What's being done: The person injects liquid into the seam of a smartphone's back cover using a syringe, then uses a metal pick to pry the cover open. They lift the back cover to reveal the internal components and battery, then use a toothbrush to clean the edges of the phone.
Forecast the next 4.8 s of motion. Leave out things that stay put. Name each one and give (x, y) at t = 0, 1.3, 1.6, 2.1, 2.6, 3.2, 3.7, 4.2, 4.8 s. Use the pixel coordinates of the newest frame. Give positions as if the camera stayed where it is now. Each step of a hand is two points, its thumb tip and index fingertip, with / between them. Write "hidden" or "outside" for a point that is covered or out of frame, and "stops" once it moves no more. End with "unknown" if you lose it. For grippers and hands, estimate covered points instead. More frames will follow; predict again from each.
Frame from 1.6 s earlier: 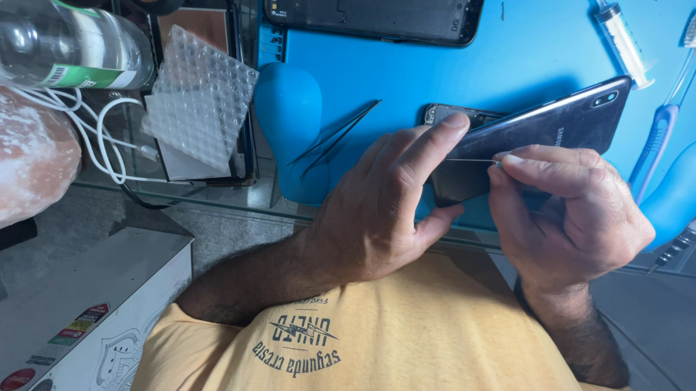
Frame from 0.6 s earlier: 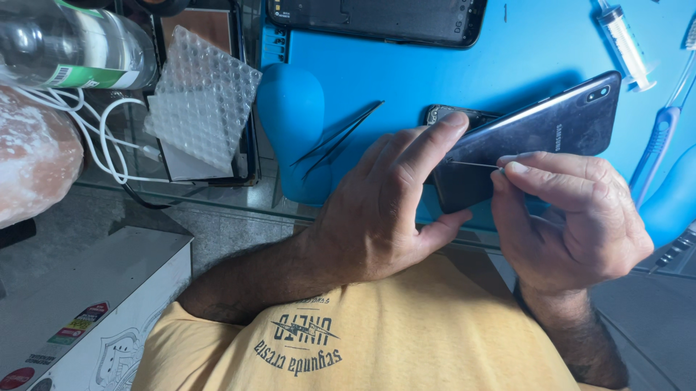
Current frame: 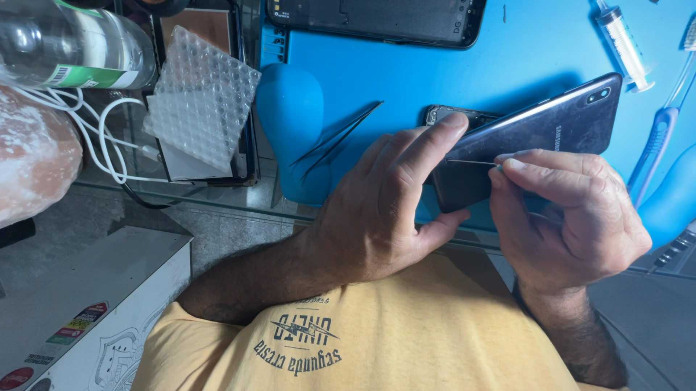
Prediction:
thin needle with teal hub: (476, 162) (474, 164) (476, 163) (475, 164) (478, 167) (478, 165) (475, 163) (520, 168) (507, 172)
right hand: (497, 157)/(517, 171) (496, 155)/(511, 173) (496, 157)/(511, 173) (496, 156)/(512, 173) (498, 160)/(514, 174) (498, 156)/(514, 173) (498, 155)/(513, 174) (543, 163)/(561, 180) (537, 160)/(548, 172)

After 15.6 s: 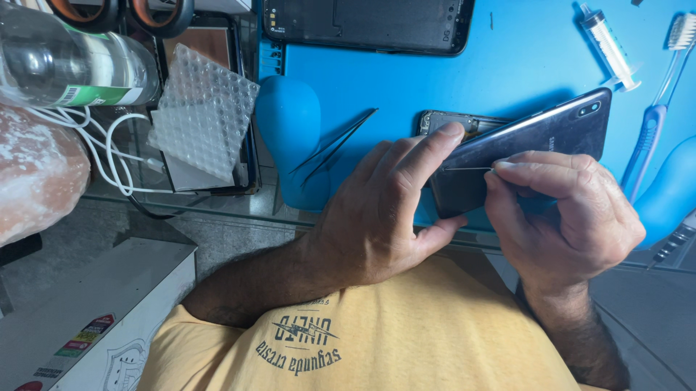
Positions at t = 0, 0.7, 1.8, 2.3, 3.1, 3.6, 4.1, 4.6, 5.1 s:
dark blue Samsung back cover: (519, 151) (518, 158) (494, 176) (496, 182) (400, 213) (336, 116) outside outside outside
thin needle with teal hub: (471, 168) (474, 232) (561, 246) (570, 256) (609, 221) (577, 213) (577, 229) (580, 225) (574, 215)
left hand: (465, 212)/(448, 134) (472, 217)/(449, 139) (455, 244)/(423, 171) (458, 249)/(424, 182) (365, 286)/(303, 250) (344, 212)/(236, 195) (379, 84)/(248, 39) (369, 149)/(303, 109) (338, 168)/(322, 172)
right hand: (499, 157)/(508, 170) (492, 231)/(508, 225) (585, 243)/(601, 252) (591, 252)/(609, 256) (627, 226)/(631, 217) (602, 216)/(608, 215) (593, 233)/(612, 227) (598, 227)/(616, 224) (598, 217)/(606, 214)

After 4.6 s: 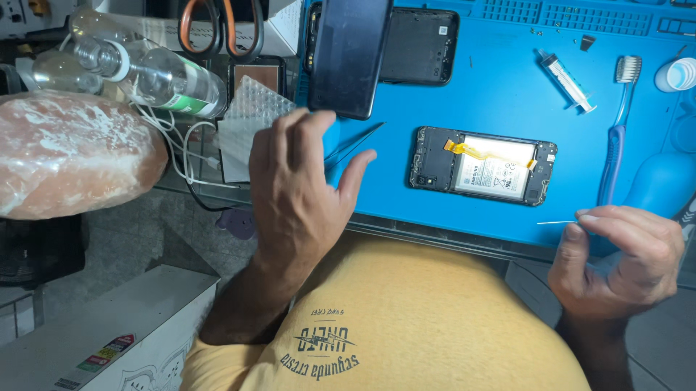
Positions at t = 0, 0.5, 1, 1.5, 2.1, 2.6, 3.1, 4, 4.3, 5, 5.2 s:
thin needle with teal hub: (559, 223) (557, 218) (558, 219) (559, 225) (550, 240) (549, 237) (543, 228) (535, 218) (536, 214) (529, 208) (588, 181)
black curved tweezers: (355, 141) (358, 150) (362, 150) (369, 136) stops
left hand: (377, 151)/(327, 114) (352, 165)/(339, 166) (369, 169)/(338, 182) (385, 165)/(340, 164) (440, 229)/(432, 213) (467, 199)/(457, 136) (459, 198)/(452, 150) (456, 197)/(432, 148) (450, 230)/(430, 208) (459, 263)/(449, 248) (457, 265)/(445, 251)
right hand: (573, 223)/(590, 221) (576, 218)/(585, 217) (572, 220)/(587, 216) (578, 222)/(592, 224) (567, 235)/(578, 235) (570, 231)/(580, 235) (562, 224)/(578, 225) (550, 213)/(565, 213) (553, 210)/(561, 213) (538, 211)/(561, 219) (587, 182)/(606, 199)

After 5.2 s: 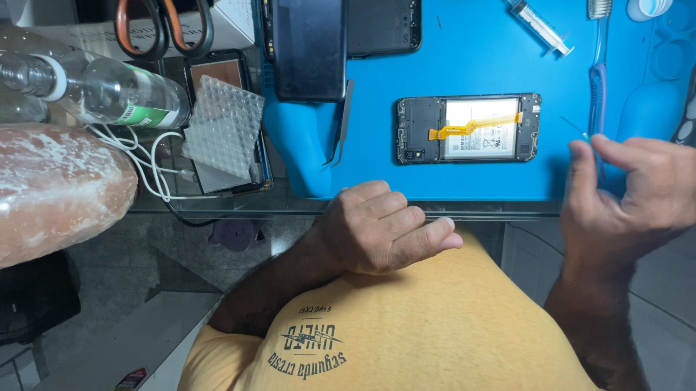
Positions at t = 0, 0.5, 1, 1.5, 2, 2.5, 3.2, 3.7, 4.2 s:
dark blue Samsung back cover: (310, 33) (310, 33) (317, 20) (315, 17) (337, 27) (417, 87) (409, 112) (423, 114) (437, 113)
blue and purple toothbrush: (597, 75) (597, 75) (597, 75) (600, 80) (612, 81) (532, 186) (499, 197) (486, 199) (481, 200)
left hand: (462, 237)/(447, 225) (373, 125)/(353, 101) (360, 73)/(303, 19) (358, 55)/(285, 0) (351, 75)/outside (361, 150)/(437, 108) (343, 179)/(430, 130) (357, 193)/(423, 153) (367, 191)/(417, 133)
right hand: (576, 130)/(599, 144) (626, 132)/(624, 123) (617, 127)/(644, 99) (599, 102)/(620, 97) (606, 101)/(629, 101) (535, 190)/(536, 171) (502, 198)/(498, 183) (491, 201)/(484, 186) (487, 202)/(480, 185)

